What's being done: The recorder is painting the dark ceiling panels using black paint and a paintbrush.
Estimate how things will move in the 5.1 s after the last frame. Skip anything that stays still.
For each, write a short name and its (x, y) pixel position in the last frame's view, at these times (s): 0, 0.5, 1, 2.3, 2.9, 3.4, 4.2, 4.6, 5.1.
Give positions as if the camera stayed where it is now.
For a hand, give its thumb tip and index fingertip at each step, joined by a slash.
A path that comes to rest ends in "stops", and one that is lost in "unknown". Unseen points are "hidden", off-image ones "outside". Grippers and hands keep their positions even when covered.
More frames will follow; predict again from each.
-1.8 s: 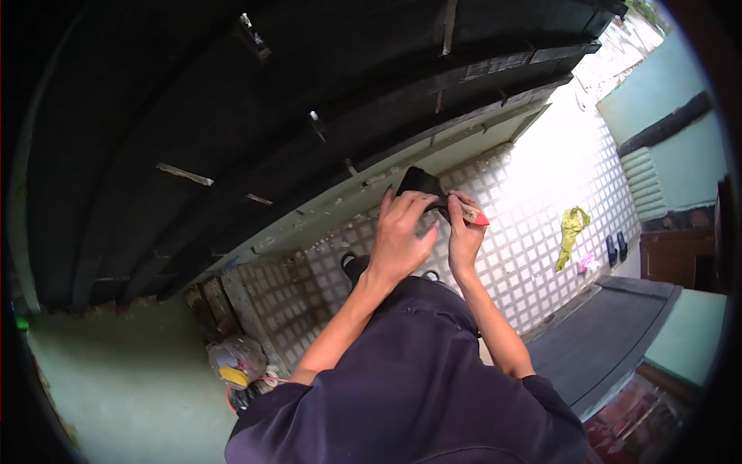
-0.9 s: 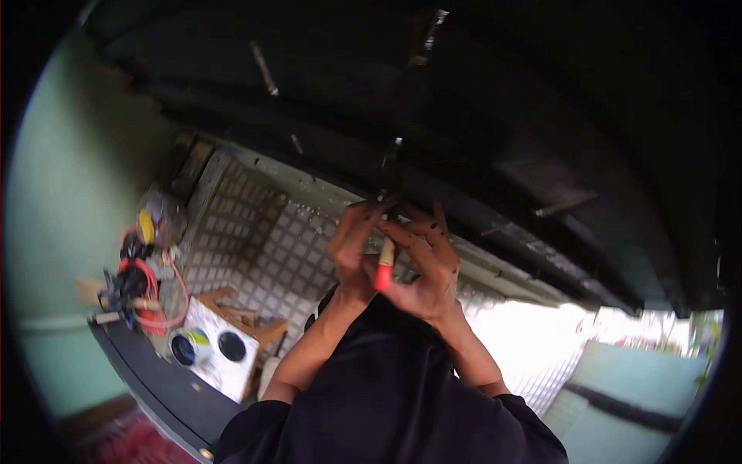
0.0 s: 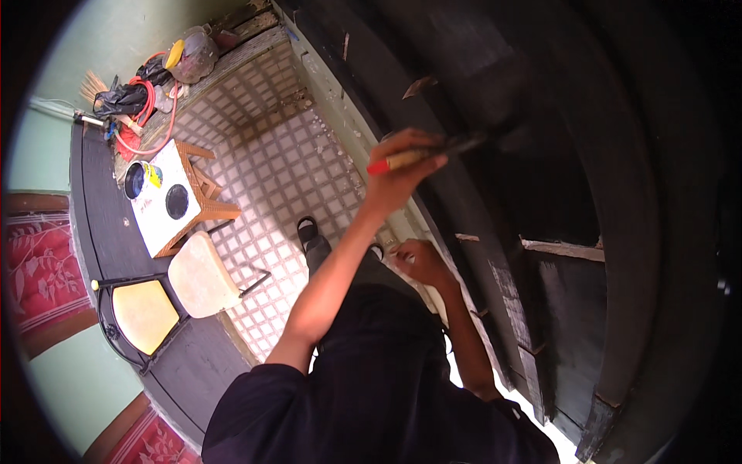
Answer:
paintbrush with red-tipped wooden handle: (438, 148) (385, 77) (437, 143) (443, 159) (439, 130) (464, 180) (506, 256) (450, 87) (528, 262)
left hand: (443, 159)/(439, 145) (396, 80)/(387, 70) (441, 152)/(435, 135) (444, 156)/(441, 143) (446, 137)/(440, 125) (473, 192)/(475, 181) (516, 256)/(520, 248) (463, 93)/(458, 80) (545, 261)/(538, 261)
right hand: (396, 262)/(392, 253) (418, 226)/(416, 215) (520, 331)/(524, 312) (644, 283)/(655, 268) (645, 274)/(656, 259) (649, 267)/(658, 250) (647, 264)/(654, 250) (649, 261)/(655, 246) (648, 267)/(656, 253)

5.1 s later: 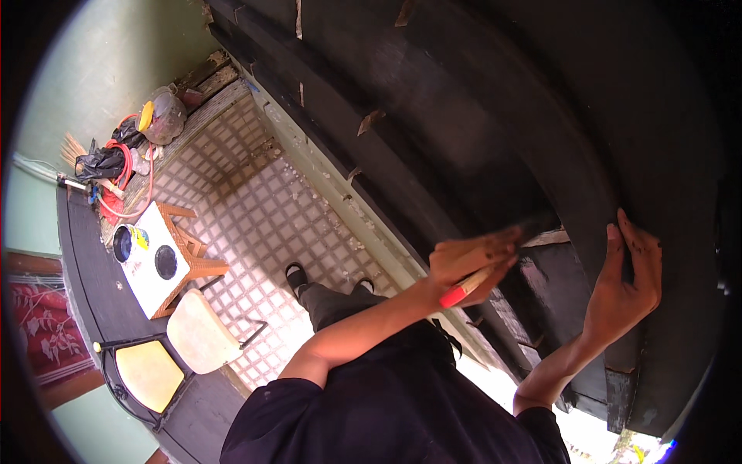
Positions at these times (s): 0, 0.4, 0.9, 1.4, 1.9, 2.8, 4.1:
paintbrush with red-tipped wooden handle: (496, 260) (380, 96) (280, 23) (365, 74) (300, 22) (277, 29) (321, 52)
left hand: (513, 255)/(504, 256) (401, 97)/(391, 94) (285, 23)/(270, 19) (376, 67)/(367, 52) (324, 26)/(321, 17) (292, 21)/(287, 13) (334, 55)/(331, 41)
right hand: (616, 231)/(619, 215) (615, 230)/(619, 213) (617, 232)/(622, 216) (620, 236)/(624, 224) (624, 244)/(630, 234) stops

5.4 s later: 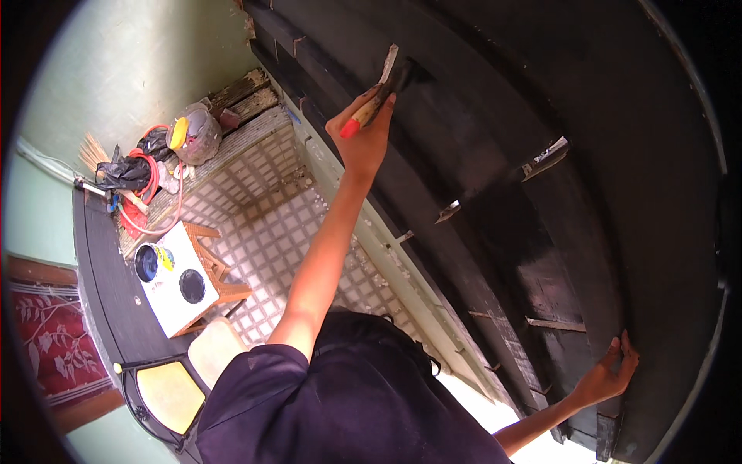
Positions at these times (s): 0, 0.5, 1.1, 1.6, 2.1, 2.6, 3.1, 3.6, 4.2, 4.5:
paintbrush with red-tipped wooden handle: (380, 96) (461, 201) (461, 195) (360, 91) (452, 217) (356, 107) (386, 128) (364, 119) (429, 207) (402, 155)
left hand: (396, 100)/(386, 90) (470, 211)/(468, 191) (468, 209)/(467, 196) (373, 96)/(362, 86) (455, 214)/(450, 192) (378, 111)/(370, 103) (394, 127)/(388, 119) (365, 112)/(365, 109) (435, 213)/(434, 191) (410, 165)/(412, 148)

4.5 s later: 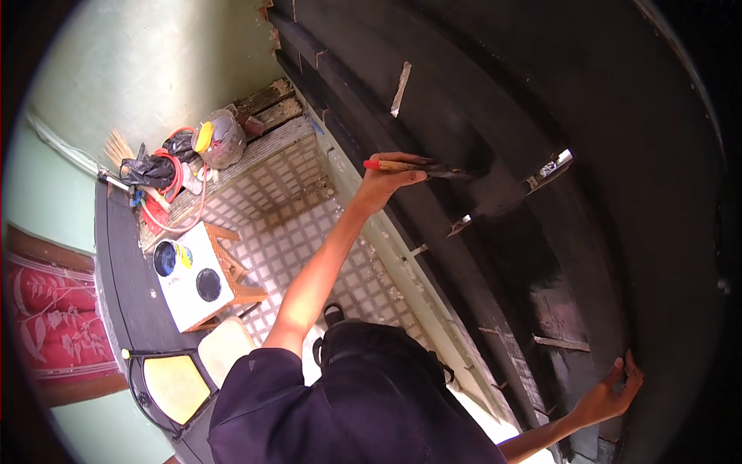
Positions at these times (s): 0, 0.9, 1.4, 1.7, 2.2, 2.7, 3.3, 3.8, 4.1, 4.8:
paintbrush with red-tipped wooden handle: (417, 168) (370, 107) (422, 160) (450, 220) (387, 119) (468, 218) (345, 251) (295, 219) (337, 175) (429, 270)
left hand: (424, 178)/(427, 161) (376, 102)/(370, 99) (438, 164)/(426, 159) (459, 223)/(450, 214) (401, 120)/(395, 117) (472, 217)/(461, 215) (350, 255)/(344, 257) (321, 213)/(316, 183) (324, 186)/(338, 153) (390, 109)/(410, 91)
right hand: (624, 361)/(629, 356) (626, 362)/(629, 360) (624, 360)/(629, 352) (625, 363)/(630, 354) (625, 360)/(630, 351) (627, 358)/(631, 349) (364, 280)/(366, 251) (311, 218)/(313, 211) (330, 184)/(336, 175) (423, 270)/(436, 277)

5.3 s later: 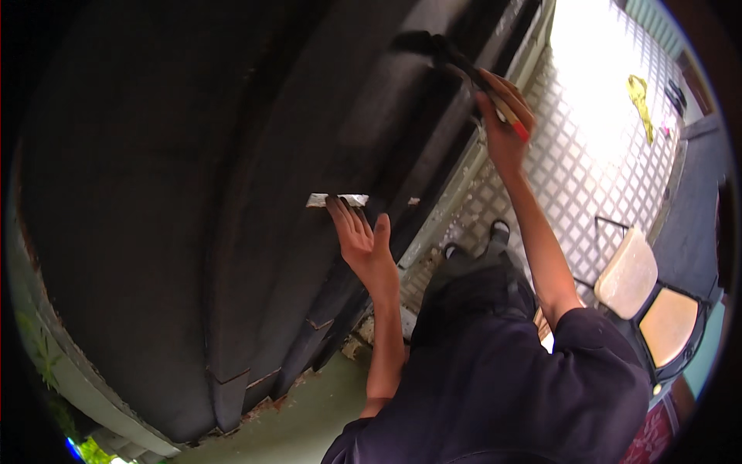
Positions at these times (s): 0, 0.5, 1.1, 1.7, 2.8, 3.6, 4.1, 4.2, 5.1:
paintbrush with red-tipped wooden handle: (473, 79) (424, 193) (440, 123) (480, 86) (455, 166) (445, 183) (465, 147) (484, 135) (406, 211)
left hand: (381, 221)/(331, 200) (320, 232)/(328, 196) (312, 233)/(327, 196) (307, 236)/(328, 197) (305, 234)/(331, 196) unknown
right hand: (476, 96)/(483, 76) (419, 199)/(412, 182) (443, 135)/(440, 123) (467, 104)/(471, 89) (448, 173)/(448, 147) (440, 192)/(438, 173) (458, 143)/(462, 121) (471, 134)/(474, 113) (407, 214)/(400, 196)

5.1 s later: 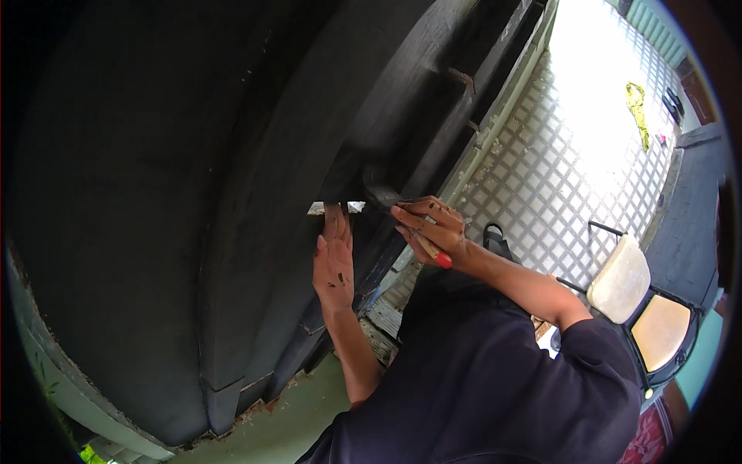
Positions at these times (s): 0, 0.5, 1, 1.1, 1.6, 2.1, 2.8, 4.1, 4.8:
paintbrush with red-tipped wooden handle: (403, 220) (442, 166) (399, 240) (400, 241) (389, 226) (380, 243) (397, 232) (362, 250) (397, 205)
left hand: (311, 238)/(330, 203) (305, 235)/(332, 199) (294, 242)/(316, 199) (291, 241)/(312, 199) (283, 243)/(303, 198) (294, 252)/(307, 203) (292, 248)/(297, 202) (305, 264)/(298, 243) (311, 273)/(301, 248)
right hand: (405, 222)/(399, 205) (435, 183)/(434, 167) (397, 244)/(388, 230) (399, 240)/(390, 229) (394, 226)/(388, 215) (384, 244)/(381, 232) (393, 238)/(389, 226) (361, 251)/(357, 246) (371, 227)/(369, 223)

